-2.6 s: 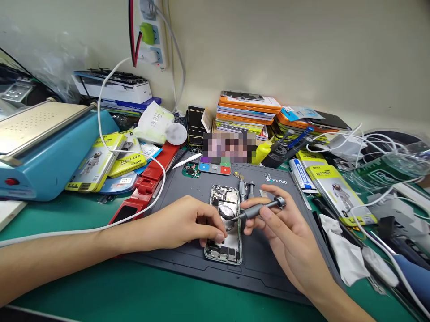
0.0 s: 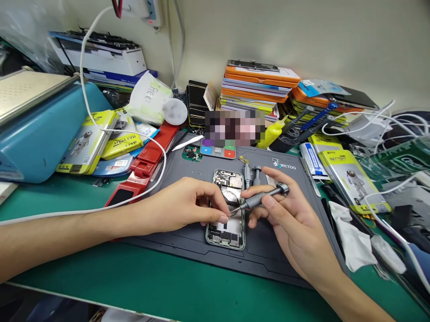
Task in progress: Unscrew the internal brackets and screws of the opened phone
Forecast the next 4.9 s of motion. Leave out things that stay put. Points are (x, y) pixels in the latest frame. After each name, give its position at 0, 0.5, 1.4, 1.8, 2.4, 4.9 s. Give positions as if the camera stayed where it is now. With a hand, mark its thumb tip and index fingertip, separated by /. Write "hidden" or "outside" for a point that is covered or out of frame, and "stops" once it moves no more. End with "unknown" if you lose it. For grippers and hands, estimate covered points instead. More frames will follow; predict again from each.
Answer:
grey precision screwdriver: (259, 199) (263, 198) (261, 199) (260, 201) (282, 182) hidden
left hand: (230, 220)/(227, 219) (232, 218)/(234, 218) (232, 222)/(233, 221) (233, 229)/(237, 223) (236, 216)/(214, 231) unknown
right hand: (265, 192)/(263, 170) (269, 194)/(268, 169) (268, 193)/(265, 170) (266, 192)/(260, 169) (285, 174)/(304, 160) unknown

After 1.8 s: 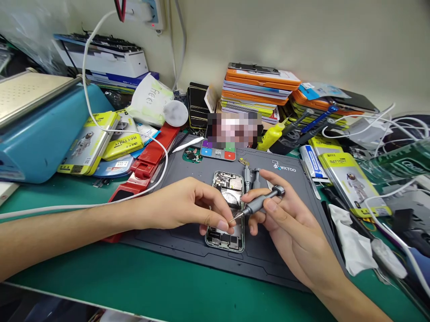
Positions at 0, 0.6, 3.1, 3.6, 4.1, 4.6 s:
grey precision screwdriver: (259, 203) (281, 185) hidden hidden (241, 218) (224, 207)
left hand: (232, 232)/(236, 225) (236, 218)/(214, 233) unknown
right hand: (265, 195)/(260, 172) (285, 177)/(303, 163) unknown

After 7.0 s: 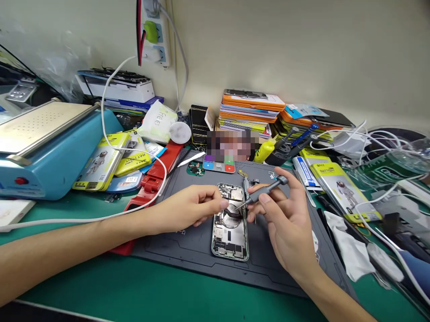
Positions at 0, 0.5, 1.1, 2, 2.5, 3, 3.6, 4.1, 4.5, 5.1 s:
grey precision screwdriver: (262, 192) (254, 200) (253, 200) (257, 197) (257, 198) (257, 198) (258, 198) (256, 197) stops
left hand: (234, 203)/(212, 212) (232, 223)/(225, 229) (229, 214)/(229, 225) (230, 214)/(231, 218) (230, 216)/(232, 218) (229, 213)/(232, 216) (231, 214)/(231, 217) stops
right hand: (262, 191)/(275, 170) (258, 198)/(263, 174) (254, 200)/(261, 176) (260, 198)/(267, 174) (260, 199)/(266, 175) (261, 198)/(269, 174) (261, 201)/(271, 175) (260, 198)/(266, 174) (259, 198)/(266, 174) (257, 197)/(262, 175)

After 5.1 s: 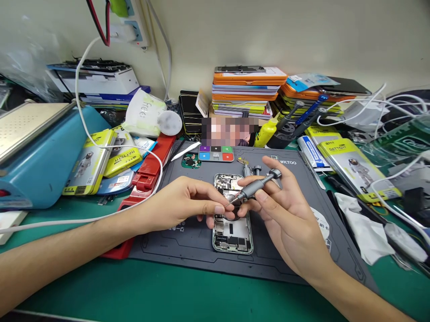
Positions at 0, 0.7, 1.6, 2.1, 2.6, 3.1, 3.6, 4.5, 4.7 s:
grey precision screwdriver: (256, 187) (255, 185) (240, 208) (237, 207) (228, 209) (228, 209) (230, 211) (233, 213) (233, 214)
left hand: (231, 209)/(232, 213) (231, 213)/(238, 208) (215, 188)/(213, 198) (215, 190)/(212, 201) (217, 189)/(211, 201) (218, 189)/(214, 201) (191, 148)/(193, 158) (194, 175)/(193, 181) (196, 176)/(195, 179)
right hand: (259, 186)/(264, 160) (257, 183)/(258, 160) (239, 218)/(245, 191) (237, 217)/(240, 186) (245, 214)/(231, 187) (239, 213)/(224, 189) (247, 215)/(226, 191) (246, 218)/(226, 194) (245, 219)/(225, 194)

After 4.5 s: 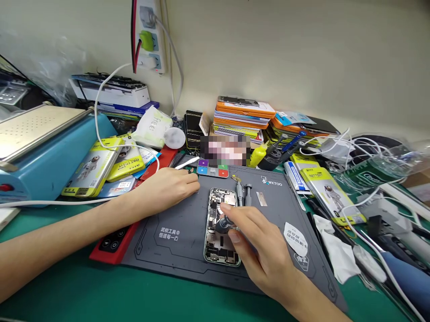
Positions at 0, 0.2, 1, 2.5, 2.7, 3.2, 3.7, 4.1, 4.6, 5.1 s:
grey precision screwdriver: (226, 224) (226, 224) (224, 227) (239, 220) (248, 211) (246, 206) (245, 206) stops
left hand: (192, 187)/(189, 193) (193, 188)/(191, 190) (221, 215)/(207, 231) (226, 212)/(216, 215) (223, 212)/(218, 220) (217, 203)/(203, 223) (218, 207)/(199, 227) stops
right hand: (236, 229)/(221, 206) (235, 230)/(221, 206) (232, 233)/(220, 210) (238, 227)/(252, 200) (249, 216)/(268, 186) (251, 206)/(261, 180) (250, 206)/(260, 179) stops

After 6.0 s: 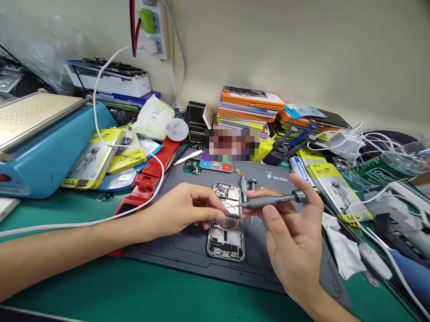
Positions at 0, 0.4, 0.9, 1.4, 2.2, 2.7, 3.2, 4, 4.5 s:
grey precision screwdriver: (267, 201) (265, 204) (264, 203) (262, 203) (259, 201) stops
left hand: (227, 219)/(225, 218) (228, 218)/(229, 219) (226, 215)/(232, 218) (227, 219)/(229, 223) (227, 220)/(230, 223) (228, 220)/(230, 225) stops
right hand: (270, 204)/(291, 177) (270, 206)/(286, 179) (268, 205)/(283, 178) (265, 203)/(277, 177) (265, 201)/(273, 174) (265, 202)/(272, 175) (264, 200)/(272, 175) (263, 200)/(266, 175) (263, 200)/(267, 175)

